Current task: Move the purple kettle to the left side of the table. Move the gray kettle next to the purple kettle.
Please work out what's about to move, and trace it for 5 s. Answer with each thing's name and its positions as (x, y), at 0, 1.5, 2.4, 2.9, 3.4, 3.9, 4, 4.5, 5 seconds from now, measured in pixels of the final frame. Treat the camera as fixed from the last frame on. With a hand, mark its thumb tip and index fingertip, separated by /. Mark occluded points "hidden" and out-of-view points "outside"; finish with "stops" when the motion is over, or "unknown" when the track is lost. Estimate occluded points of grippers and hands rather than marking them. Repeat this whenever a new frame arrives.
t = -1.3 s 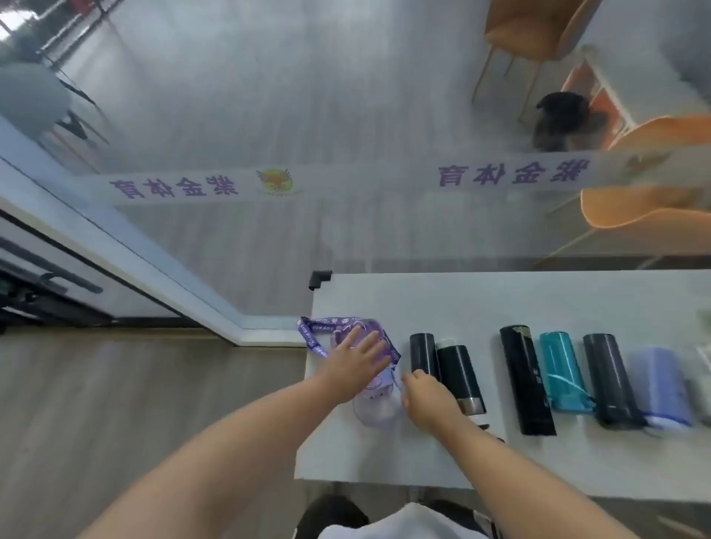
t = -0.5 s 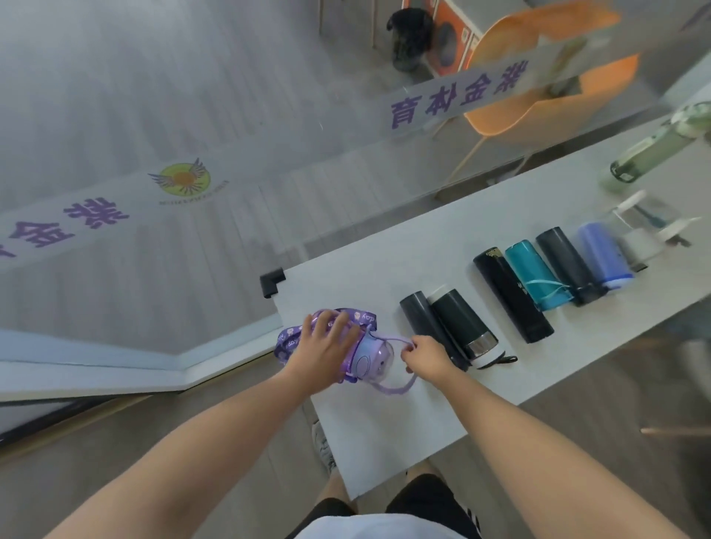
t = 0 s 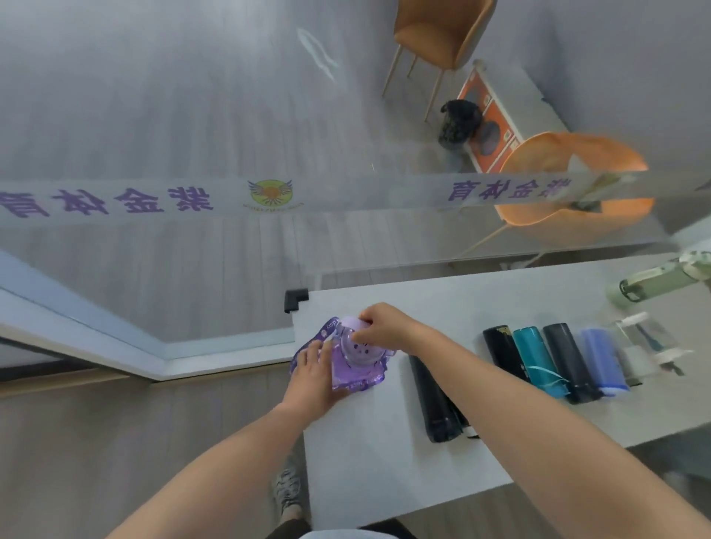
purple bottle with lanyard: (355, 356) (339, 314) (333, 294) stops
gray bottle with black strap: (434, 402) (434, 402) (434, 402) (443, 395) (422, 380) (430, 331) (427, 319) (416, 291) (415, 276)
left hand: (355, 389)/(331, 341) (344, 323)/(327, 289) (363, 346)/(357, 334) (446, 445)/(431, 420) (432, 426)/(414, 408) (422, 341)/(418, 328) (416, 328)/(412, 317) (410, 293)/(402, 283) (400, 276)/(393, 271)
right hand: (361, 333)/(373, 331) (353, 311)/(361, 282) (428, 326)/(423, 335) (465, 429)/(450, 407) (437, 421)/(435, 395) (437, 330)/(432, 318) (434, 317)/(429, 305) (426, 282)/(419, 273) (430, 267)/(421, 256)

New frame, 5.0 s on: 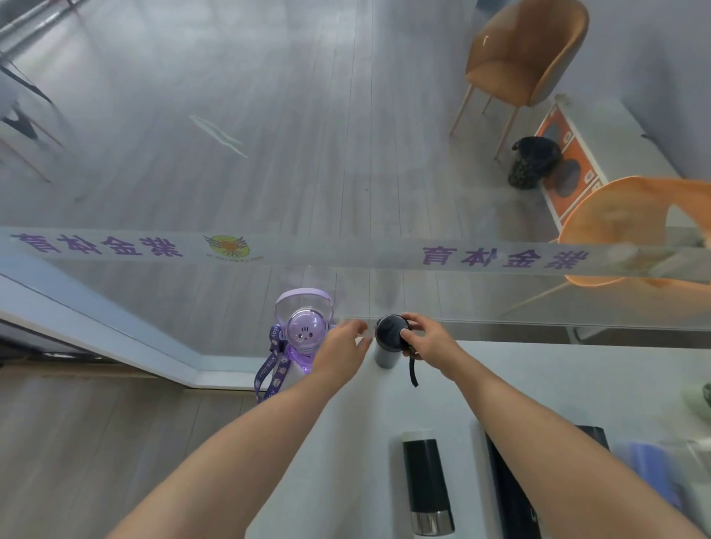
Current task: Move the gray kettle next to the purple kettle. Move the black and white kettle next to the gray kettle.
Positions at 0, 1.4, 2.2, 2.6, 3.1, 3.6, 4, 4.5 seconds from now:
black and white thermos: (427, 485) (427, 485) (393, 477) (452, 407) (475, 340) (467, 342) (459, 345) (448, 344)
left hand: (369, 337)/(364, 330) (341, 377)/(343, 346) (387, 530)/(378, 499) (454, 433)/(446, 397) (474, 333)/(462, 329) (449, 327)/(441, 339) (394, 352)/(400, 319) (396, 356)/(402, 318)
right hand: (405, 332)/(401, 318) (391, 339)/(403, 312) (400, 503)/(415, 479) (460, 407)/(462, 399) (483, 337)/(478, 344) (471, 332)/(472, 328) (459, 361)/(452, 318) (449, 360)/(440, 317)

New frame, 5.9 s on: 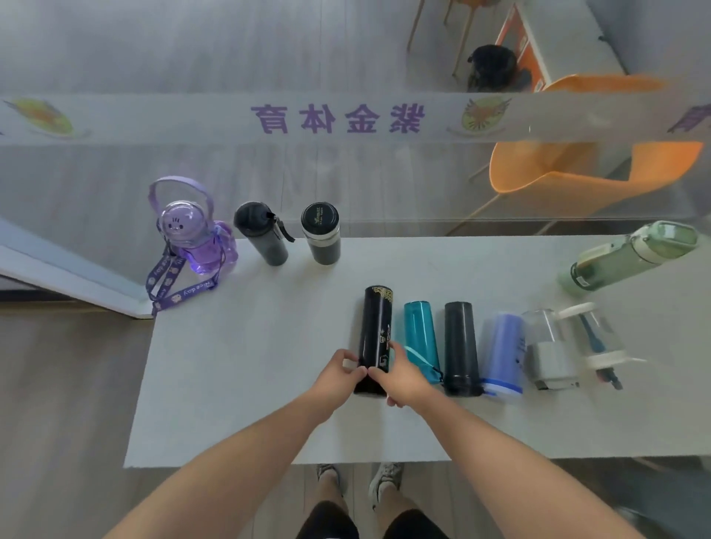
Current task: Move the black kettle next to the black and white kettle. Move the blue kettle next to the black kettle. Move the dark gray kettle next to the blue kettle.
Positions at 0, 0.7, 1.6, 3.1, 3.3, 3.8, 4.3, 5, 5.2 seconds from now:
black and white thermos: (322, 231) (315, 215) (330, 223) (321, 233) stops
tall black thermos with gold pattern: (374, 337) (394, 249) (382, 229) stops
teal blue bottle: (421, 340) (421, 340) (421, 340) (438, 271) (441, 248) (443, 236) stops
dark gray bottle: (461, 348) (461, 348) (461, 348) (461, 348) (461, 348) (461, 348) (467, 347) (468, 322) (495, 292)
left hand: (365, 369)/(358, 363) (345, 234)/(355, 225) (328, 229)/(328, 218) (423, 277)/(427, 258) (429, 252)/(428, 236) (434, 236)/(428, 221) (439, 331)/(437, 322) (451, 357)/(453, 336) (486, 302)/(485, 289)
right hand: (372, 367)/(388, 343) (389, 262)/(395, 232) (379, 237)/(390, 200) (442, 272)/(444, 258) (446, 243)/(447, 237) (451, 225)/(455, 227) (477, 336)/(480, 324) (473, 331)/(480, 318) (507, 287)/(503, 284)

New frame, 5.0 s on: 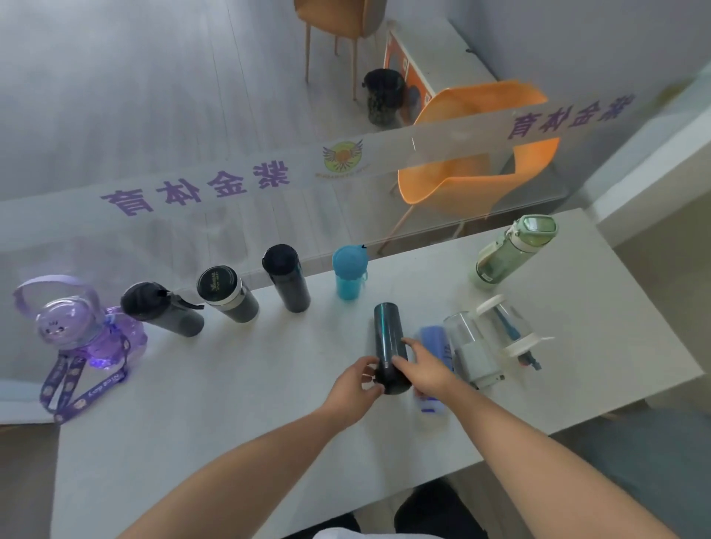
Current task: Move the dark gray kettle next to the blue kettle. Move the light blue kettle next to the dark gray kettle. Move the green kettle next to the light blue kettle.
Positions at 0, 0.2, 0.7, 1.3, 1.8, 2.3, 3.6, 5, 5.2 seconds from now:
dark gray bottle: (390, 347) (403, 313) (410, 259) stops
light blue bottle with white lid: (433, 367) (433, 367) (433, 367) (433, 367) (433, 367) (435, 367) (471, 251) (473, 240) (473, 240)
green bottle: (513, 250) (513, 250) (513, 250) (513, 250) (513, 250) (513, 250) (510, 250) (515, 231) (515, 231)
transparent bottle with gray lid: (472, 349) (472, 349) (472, 349) (472, 349) (472, 349) (472, 349) (472, 349) (450, 355) (454, 359)
left hand: (379, 388)/(378, 365) (397, 326)/(394, 313) (404, 250)/(403, 247) (406, 251)/(397, 250) (416, 352)/(418, 353) (439, 414)/(425, 375) (481, 267)/(481, 230) (464, 359)/(430, 351) (477, 371)/(436, 357)
right hand: (393, 356)/(401, 339) (411, 307)/(410, 303) (423, 245)/(416, 241) (434, 245)/(429, 242) (480, 341)/(467, 345) (459, 390)/(451, 366) (528, 253)/(519, 218) (535, 321)/(530, 317) (510, 347)/(506, 343)

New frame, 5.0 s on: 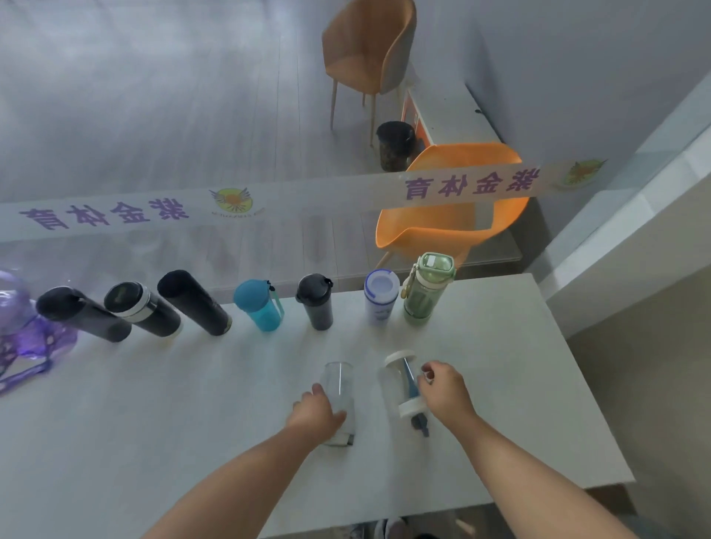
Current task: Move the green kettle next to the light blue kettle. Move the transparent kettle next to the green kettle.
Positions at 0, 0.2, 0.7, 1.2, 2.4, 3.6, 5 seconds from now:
green bottle: (427, 287) (427, 287) (427, 287) (427, 287) (440, 287) (448, 281) (444, 276)
transparent bottle with gray lid: (339, 402) (345, 408) (395, 378) (483, 334) (478, 285) (477, 284) hidden
clear cup with blue straw and white lid: (404, 386) (404, 386) (404, 386) (404, 386) (404, 386) (404, 386) (540, 312)
left hand: (343, 409)/(317, 394) (354, 424)/(325, 402) (413, 381)/(386, 366) (507, 340)/(484, 315) (455, 284)/(456, 254) (459, 291)/(454, 237) (520, 286)/(528, 262)
right hand: (422, 382)/(423, 377) (392, 405)/(394, 400) (420, 365)/(424, 352) (500, 312)/(492, 317) (490, 270)/(490, 277) (493, 277)/(499, 287) (575, 317)/(567, 324)

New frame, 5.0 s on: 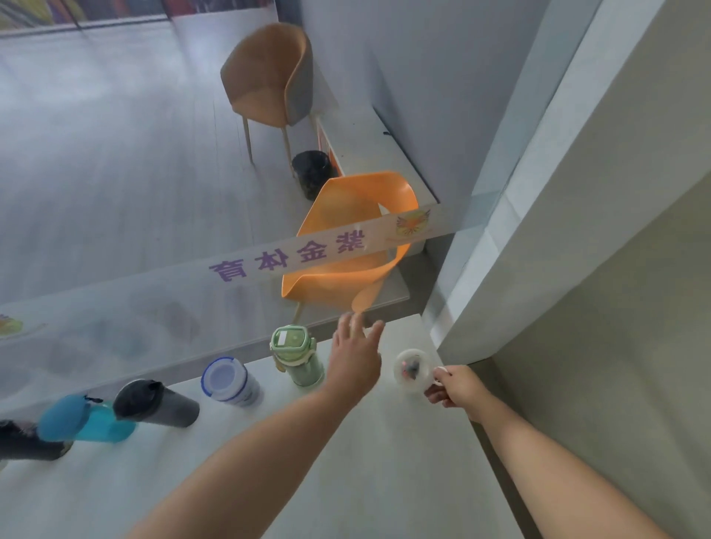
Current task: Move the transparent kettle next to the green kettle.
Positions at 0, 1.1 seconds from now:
clear cup with blue straw and white lid: (413, 370) (421, 333)
left hand: (372, 356)/(378, 326) (395, 353)/(385, 317)
right hand: (441, 376)/(432, 386) (440, 333)/(436, 346)

